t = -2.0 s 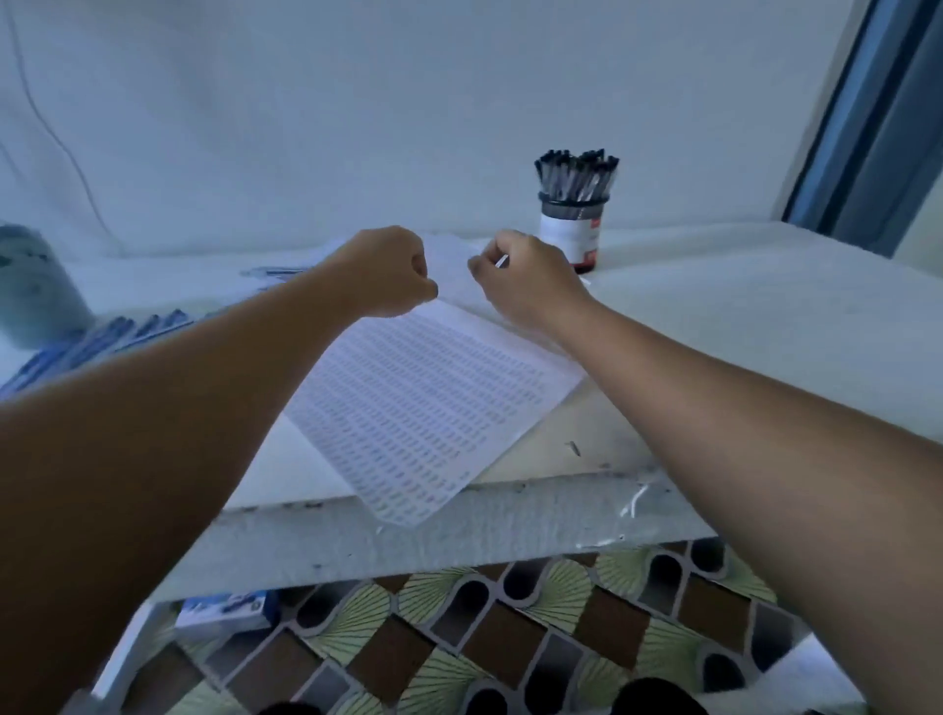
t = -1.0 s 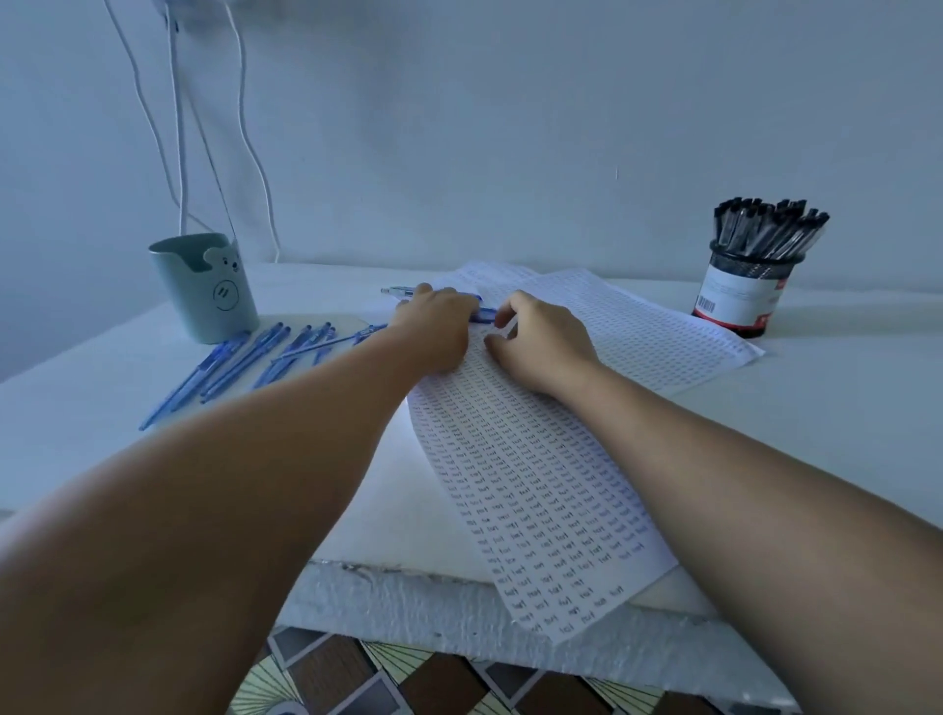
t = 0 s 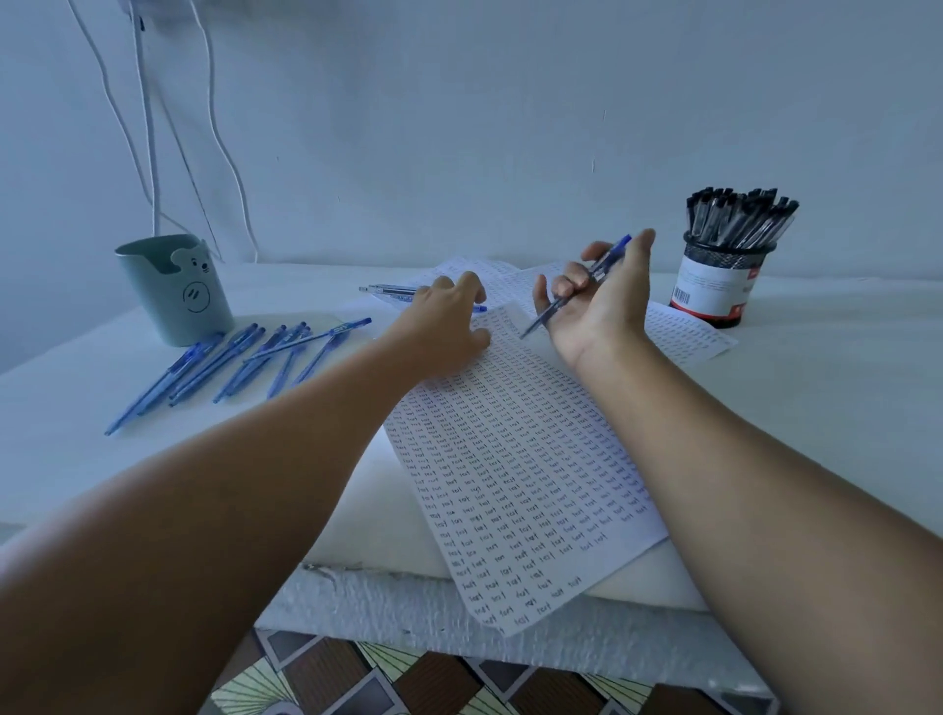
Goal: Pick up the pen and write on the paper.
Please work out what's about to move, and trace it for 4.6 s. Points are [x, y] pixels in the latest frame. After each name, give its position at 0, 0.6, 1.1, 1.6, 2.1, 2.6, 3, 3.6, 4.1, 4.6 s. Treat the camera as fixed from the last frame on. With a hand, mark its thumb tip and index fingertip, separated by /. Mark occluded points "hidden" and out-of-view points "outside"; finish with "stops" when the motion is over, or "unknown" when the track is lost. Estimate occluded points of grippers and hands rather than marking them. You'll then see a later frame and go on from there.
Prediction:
blue ballpoint pen: [576, 286] [596, 235] [589, 287] [596, 294] [595, 295] [591, 297] [584, 298] stops
paper sheet with rows of handwriting: [511, 464] [542, 457] [542, 463] [545, 470] [540, 458] stops
left hand: [486, 334]/[480, 300] [511, 324]/[496, 298] [518, 327]/[477, 309] [527, 322]/[499, 318] [512, 301]/[492, 309] [526, 308]/[490, 307] stops
right hand: [638, 236]/[591, 262] [664, 231]/[579, 246] [550, 290]/[551, 303] [546, 314]/[552, 321] [546, 315]/[548, 320] stops

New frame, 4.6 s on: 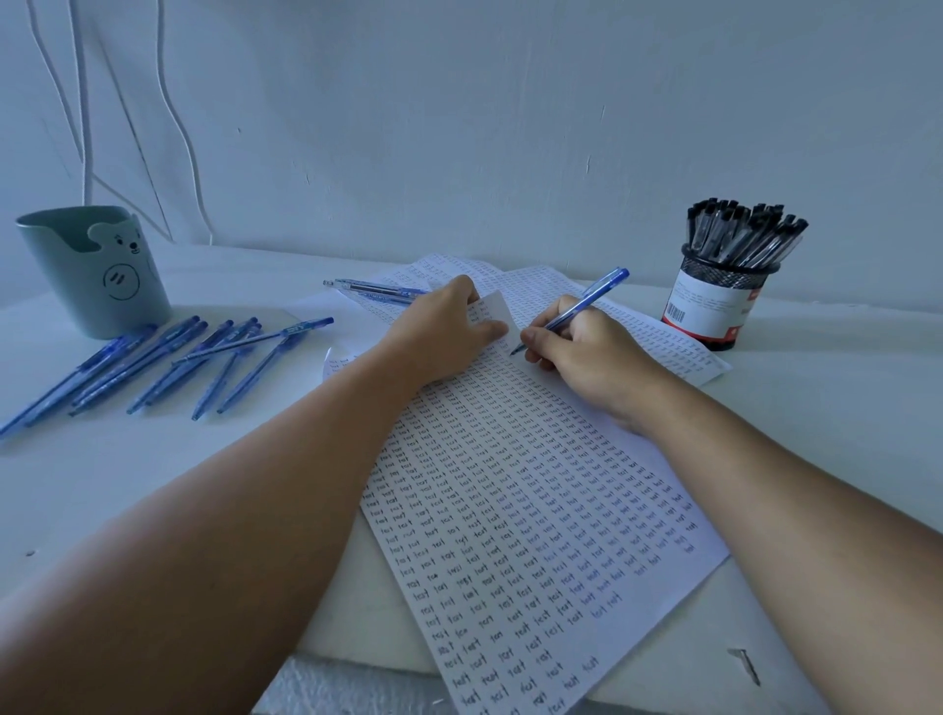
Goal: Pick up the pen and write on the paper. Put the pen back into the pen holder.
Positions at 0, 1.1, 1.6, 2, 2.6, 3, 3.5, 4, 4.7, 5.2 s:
blue ballpoint pen: [570, 311] [572, 310] [616, 287] [536, 270] [467, 284] [390, 257] [298, 326] [299, 340] [300, 360] [300, 360]
blue ballpoint pen: hidden hidden hidden hidden [403, 303] [403, 303] [403, 303] [417, 307] [499, 270] [566, 306]
left hand: [505, 319]/[473, 315] [505, 321]/[473, 314] [501, 322]/[478, 302] [521, 260]/[540, 265] [474, 248]/[478, 275] [406, 259]/[394, 286] [322, 326]/[302, 319] [414, 313]/[445, 308] [507, 291]/[508, 239] [471, 336]/[463, 297]
right hand: [523, 327]/[525, 335] [527, 328]/[529, 335] [569, 292]/[568, 310] [540, 290]/[528, 281] [461, 354]/[521, 241] [459, 345]/[488, 268] [417, 344]/[437, 309] [462, 330]/[485, 294] [550, 241]/[527, 246] [612, 268]/[594, 265]

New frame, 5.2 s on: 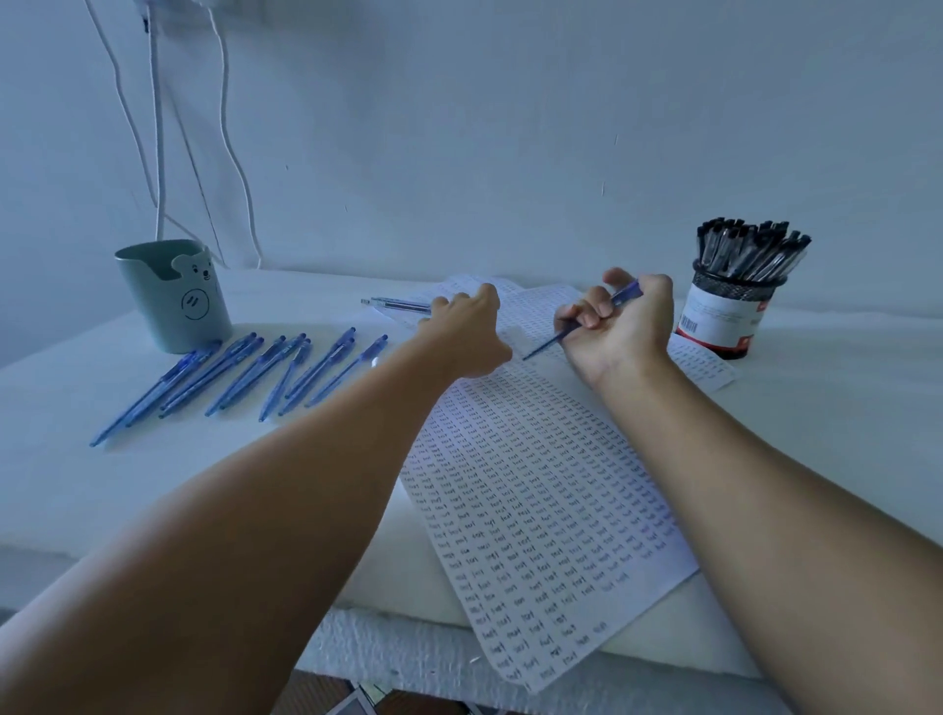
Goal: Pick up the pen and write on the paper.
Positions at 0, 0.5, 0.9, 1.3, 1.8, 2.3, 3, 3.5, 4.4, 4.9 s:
blue ballpoint pen: [584, 320] [593, 297] [608, 303] [591, 318] [593, 324] stops
left hand: [497, 348]/[490, 313] [499, 338]/[499, 321] [518, 338]/[498, 324] [509, 335]/[485, 335] [519, 338]/[490, 334] [507, 318]/[489, 326] [510, 322]/[489, 328] stops
right hand: [627, 284]/[610, 282] [610, 259]/[592, 261] [627, 274]/[554, 298] [539, 335]/[545, 341] [541, 345]/[549, 341] [546, 342]/[550, 345] stops

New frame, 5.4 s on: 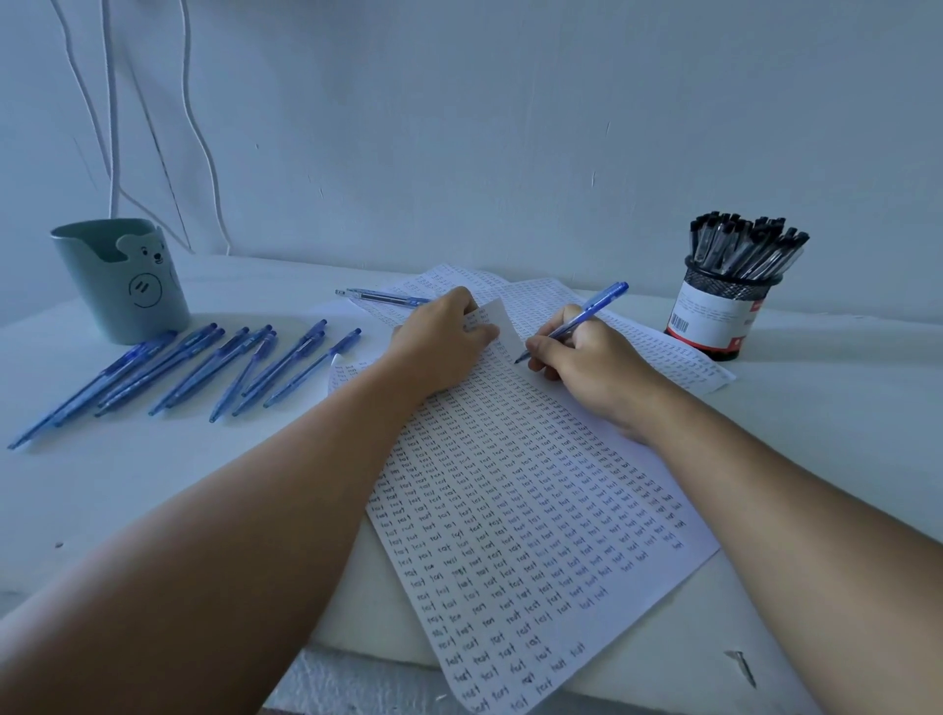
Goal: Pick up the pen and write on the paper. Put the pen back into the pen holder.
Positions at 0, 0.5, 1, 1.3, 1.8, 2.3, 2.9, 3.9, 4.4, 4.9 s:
blue ballpoint pen: [572, 323] [597, 277] [514, 302] [529, 295] [405, 275] [289, 346] hidden hidden hidden hidden
clear pen with dark ink: [383, 295] [383, 295] [383, 295] [383, 295] [383, 295] [383, 295] [401, 293] [439, 252] [542, 299] [537, 308]
clear pen cap: hidden hidden hidden hidden hidden hidden hidden [491, 207] [516, 256] [437, 248]
paper sheet with rows of handwriting: [519, 495] [519, 495] [519, 495] [519, 495] [519, 495] [519, 495] [519, 495] [519, 495] [519, 495] [534, 508]
left hand: [494, 321]/[471, 324] [496, 296]/[479, 309] [499, 301]/[484, 314] [485, 277]/[495, 284] [380, 216]/[393, 229] [326, 318]/[303, 320] [388, 306]/[420, 304] [477, 217]/[495, 193] [528, 252]/[530, 276] [440, 220]/[460, 242]
right hand: [529, 336]/[530, 344] [569, 291]/[568, 303] [526, 315]/[515, 292] [529, 307]/[523, 277] [457, 331]/[504, 291] [395, 349]/[407, 322] [438, 311]/[450, 298] [446, 275]/[447, 284] [520, 294]/[513, 320] [518, 293]/[527, 330]

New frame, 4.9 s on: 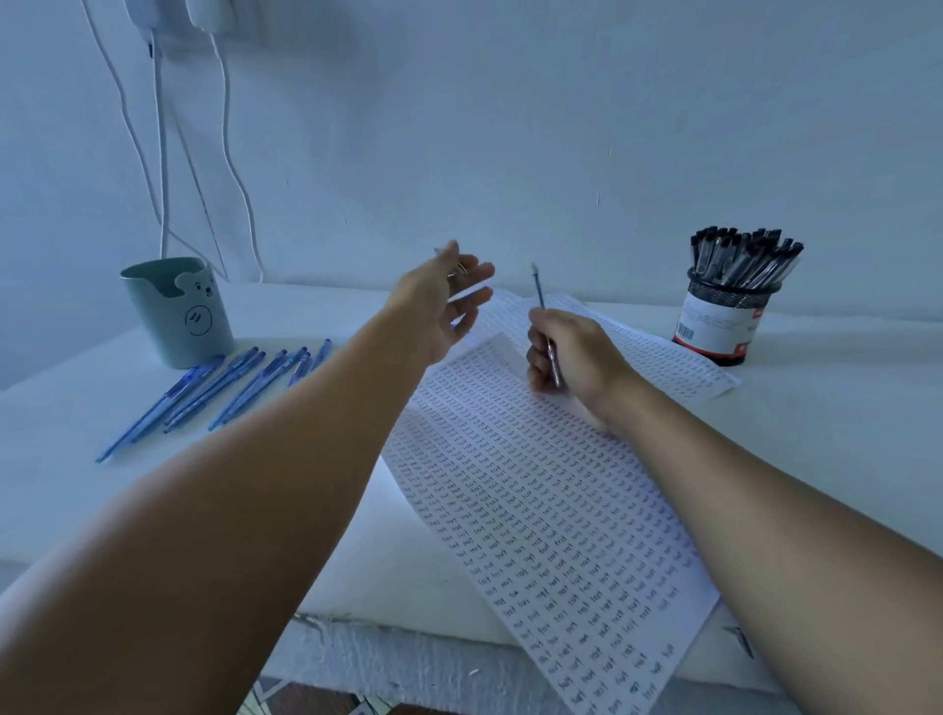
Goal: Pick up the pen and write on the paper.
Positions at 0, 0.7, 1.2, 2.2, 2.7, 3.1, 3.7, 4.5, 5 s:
clear pen with dark ink: [547, 327] [584, 311] [578, 316] [582, 322] [629, 328] [608, 343] [611, 336] [622, 331] [621, 333]
clear pen cap: [455, 273] [478, 346] [493, 334] [535, 332] [675, 317] [652, 327] [663, 309] [664, 295] [663, 297]
paper sheet with rows of handwriting: [553, 509] [543, 506] [543, 506] [543, 506] [540, 490] [550, 485] [547, 488] [550, 490] [549, 495]
left hand: [458, 247]/[476, 266] [506, 333]/[486, 328] [505, 335]/[486, 327] [526, 313]/[512, 329] [502, 370]/[499, 326] [520, 335]/[520, 321] [521, 340]/[514, 326] [533, 358]/[516, 329] [536, 360]/[518, 332]
right hand: [531, 311]/[540, 344] [561, 304]/[544, 312] [559, 307]/[542, 319] [559, 316]/[553, 319] [578, 313]/[568, 322] [547, 344]/[533, 353] [550, 344]/[554, 352] [564, 343]/[567, 353] [562, 347]/[564, 356]

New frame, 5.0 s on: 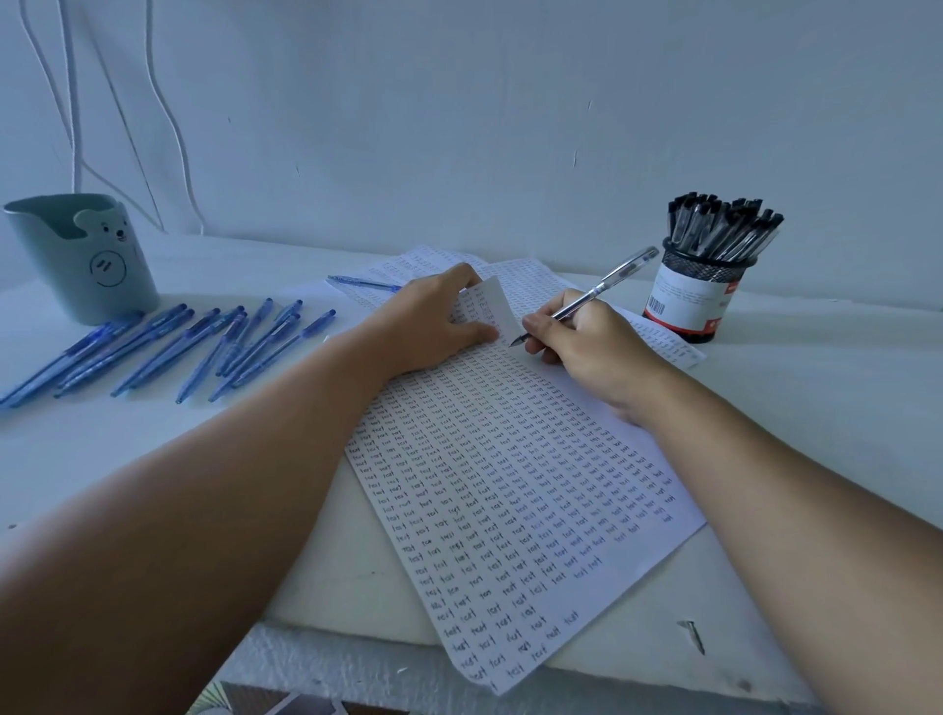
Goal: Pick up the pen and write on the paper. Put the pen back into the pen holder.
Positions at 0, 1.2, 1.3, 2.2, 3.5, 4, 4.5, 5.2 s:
clear pen with dark ink: [585, 296] [585, 295] [583, 295] [586, 293] [530, 299] [540, 302] [594, 276] [607, 266]
clear pen cap: [635, 264] [634, 262] [633, 262] [637, 259] [477, 289] [486, 298] stops
left hand: [497, 329]/[480, 298] [496, 331]/[477, 299] [497, 331]/[477, 299] [497, 330]/[479, 300] [453, 243]/[468, 253] [488, 261]/[477, 304] [432, 240]/[426, 286] [499, 301]/[502, 310]
right hand: [525, 315]/[527, 326] [527, 314]/[530, 325] [526, 314]/[529, 326] [530, 312]/[532, 324] [528, 302]/[521, 294] [516, 296]/[519, 308] [569, 277]/[575, 283] [606, 253]/[592, 268]

